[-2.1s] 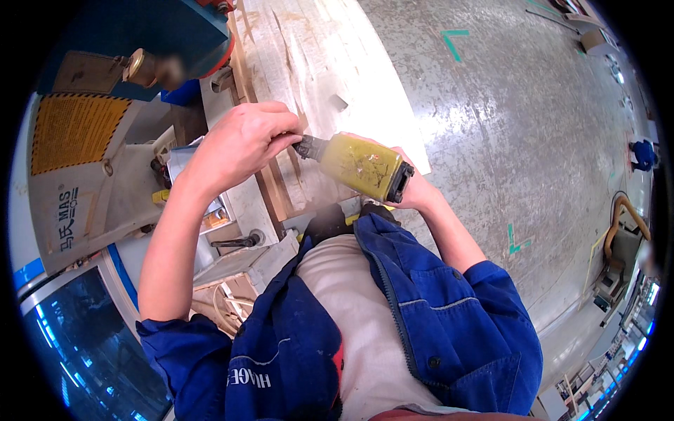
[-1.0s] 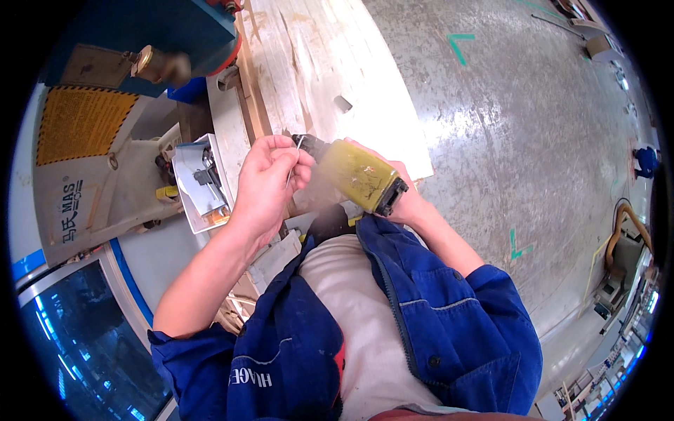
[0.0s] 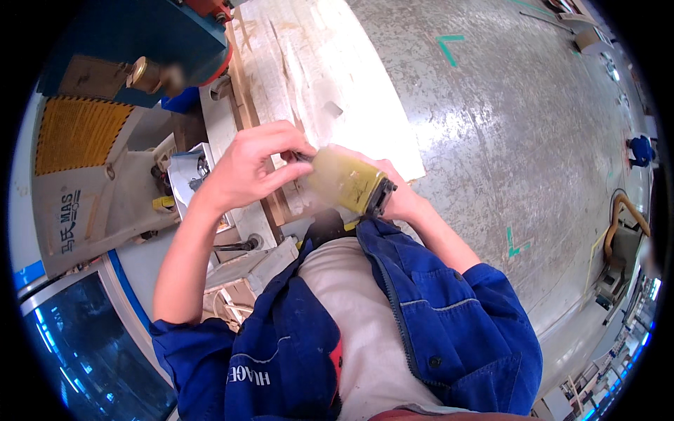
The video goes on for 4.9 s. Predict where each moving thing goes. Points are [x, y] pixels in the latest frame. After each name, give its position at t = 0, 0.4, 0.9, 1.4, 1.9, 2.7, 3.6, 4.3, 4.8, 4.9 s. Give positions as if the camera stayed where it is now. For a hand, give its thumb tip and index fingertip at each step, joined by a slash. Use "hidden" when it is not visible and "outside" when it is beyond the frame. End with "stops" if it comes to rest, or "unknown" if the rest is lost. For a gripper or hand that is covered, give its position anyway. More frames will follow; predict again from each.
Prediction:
silver hex key: [296, 157] [293, 120] [278, 147] [264, 152] [267, 151] [263, 146] [266, 140] [259, 130] [259, 134] [253, 139]
left hand: [306, 161]/[306, 154] [296, 134]/[294, 132] [268, 140]/[273, 130] [239, 140]/[245, 135] [259, 149]/[264, 142] [269, 150]/[271, 142] [282, 144]/[283, 138] [282, 147]/[284, 142] [279, 146]/[278, 152] [273, 144]/[273, 150]
right hand: [345, 204]/[332, 147] [345, 210]/[330, 152] [345, 203]/[332, 148] [347, 202]/[333, 148] [349, 202]/[333, 148] [352, 200]/[335, 147] [355, 198]/[338, 148] [353, 197]/[337, 146] [352, 200]/[336, 147] [359, 200]/[346, 150]

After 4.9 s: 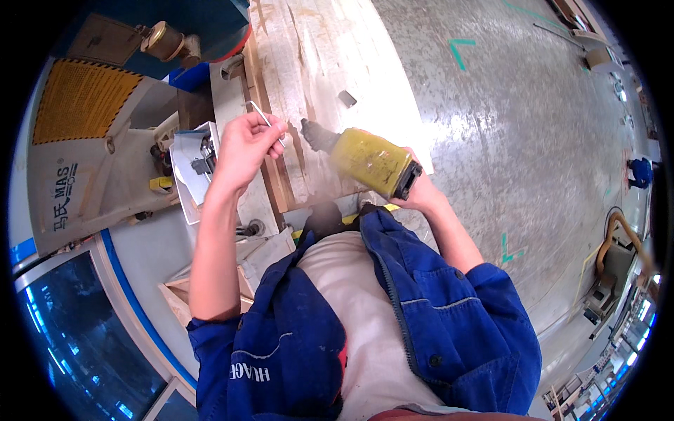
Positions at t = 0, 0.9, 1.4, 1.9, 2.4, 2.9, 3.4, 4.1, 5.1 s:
yellow-green pneumatic nail gun: [368, 161] [384, 161] stops
silver hex key: [265, 120] [295, 143] [299, 144] [298, 146] [281, 114] [300, 110] [302, 108] [309, 112] [308, 106]
small dark metal nail gun nose plate: [313, 133] [324, 135] [326, 137] [328, 137] stops
left hand: [286, 128]/[285, 133] [322, 152]/[334, 121] [326, 156]/[334, 127] [323, 154]/[334, 127] [306, 115]/[316, 110] [310, 112]/[316, 109] [320, 115]/[326, 115] [325, 118]/[325, 116] [319, 113]/[321, 108]
right hand: [370, 191]/[363, 140] [382, 189]/[371, 148] [383, 189]/[371, 135] [383, 188]/[373, 134] [386, 189]/[375, 132] [386, 190]/[375, 131] [387, 190]/[375, 131] [387, 189]/[375, 131] [381, 193]/[373, 152]

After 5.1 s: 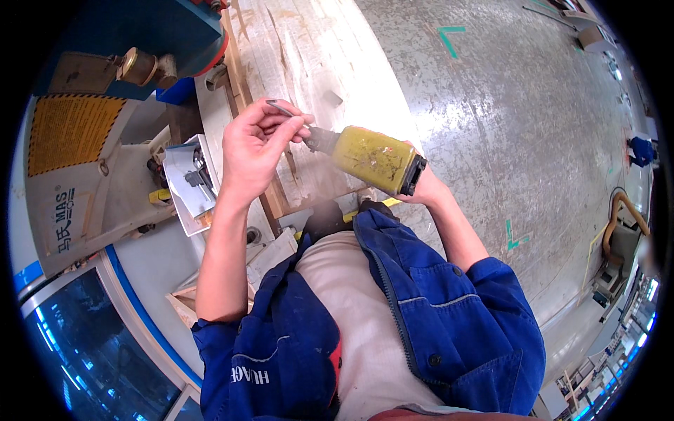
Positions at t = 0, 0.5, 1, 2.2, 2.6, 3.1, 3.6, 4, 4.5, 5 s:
silver hex key: [286, 113] [288, 122] [281, 120] [280, 121] [265, 113] [273, 112] [285, 118] [293, 107] [283, 135] [272, 141]
left hand: [298, 119]/[300, 114] [302, 124]/[302, 120] [304, 126]/[305, 118] [304, 139]/[304, 131] [295, 131]/[299, 126] [294, 125]/[297, 122] [301, 132]/[299, 127] [309, 126]/[301, 126] [308, 141]/[310, 132] [280, 155]/[278, 154]
right hand: [370, 194]/[359, 152] [377, 190]/[358, 131] [375, 190]/[357, 133] [375, 193]/[356, 132] [374, 191]/[356, 133] [375, 191]/[357, 133] [374, 191]/[357, 133] [374, 192]/[354, 136] [372, 191]/[353, 134] [370, 199]/[359, 148]

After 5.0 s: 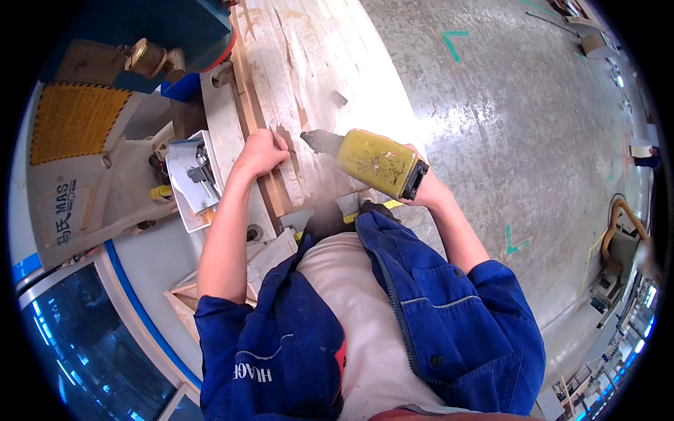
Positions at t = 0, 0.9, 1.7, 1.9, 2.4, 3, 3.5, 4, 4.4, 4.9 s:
yellow-green pneumatic nail gun: [373, 163] [382, 168] [385, 198] [380, 202] [370, 207] [391, 159] [420, 95] [435, 102] [510, 109] [528, 131]
silver hex key: [276, 139] [290, 140] stops
small dark metal nail gun nose plate: [314, 139] [296, 122] [309, 143] stops
left hand: [283, 154]/[282, 153] [296, 140]/[298, 115] [304, 153]/[304, 144] [303, 171]/[301, 160] [300, 177]/[300, 169] [304, 158]/[300, 127] [334, 160]/[322, 100] [348, 221]/[319, 175] [246, 416]/[130, 308] outside
right hand: [374, 198]/[364, 147] [377, 187]/[363, 141] [376, 192]/[362, 157] [373, 197]/[358, 160] [367, 206]/[351, 164] [374, 180]/[367, 155] [450, 85]/[424, 60] [457, 89]/[430, 71] [522, 73]/[503, 67] [544, 80]/[500, 48]

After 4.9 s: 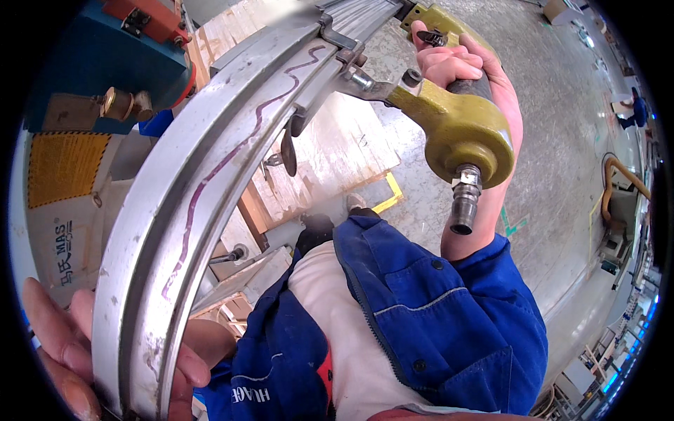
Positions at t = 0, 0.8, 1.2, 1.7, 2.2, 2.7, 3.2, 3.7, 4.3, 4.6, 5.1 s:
yellow-green pneumatic nail gun: [384, 74] [436, 95] [426, 128] [343, 179] [318, 225] [313, 229] [314, 230] [349, 246] [326, 259] [304, 247] [369, 214]
grey plastic sheet: [171, 203] [171, 203] [171, 203] [177, 191] [186, 189] [169, 194] stops
left hand: outside/[82, 382] [339, 202]/[316, 147] [258, 221]/[254, 198] [196, 216]/[194, 215] [214, 217]/[197, 197] [189, 214]/[172, 198] [189, 215]/[177, 204] [156, 118]/[152, 111] [166, 104]/[165, 102] [154, 131]/[153, 126] [179, 326]/[177, 334]
right hand: [472, 39]/[420, 22] [464, 115]/[427, 67] [436, 163]/[413, 114] [340, 206]/[347, 201] [314, 252]/[322, 251] [308, 254]/[316, 245] [305, 255]/[316, 236] [341, 268]/[348, 254] [323, 283]/[331, 267] [304, 270]/[313, 248] [344, 259]/[346, 240]

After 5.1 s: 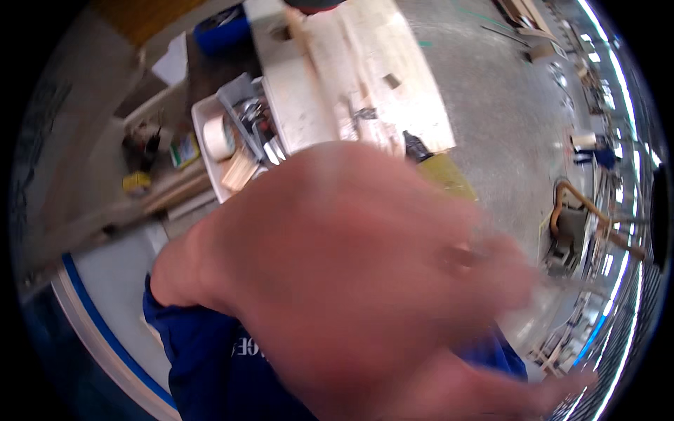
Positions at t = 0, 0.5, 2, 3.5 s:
yellow-green pneumatic nail gun: [442, 174] [418, 164] [429, 210] [420, 214]
long flat steel tool: hidden hidden [296, 99] [384, 104]
left hand: [415, 233]/[443, 233] [443, 286]/[461, 286] [392, 134]/[385, 126] [403, 107]/[397, 102]
right hand: [412, 213]/[414, 196] [409, 213]/[409, 197] [425, 204]/[433, 197] [421, 212]/[432, 188]

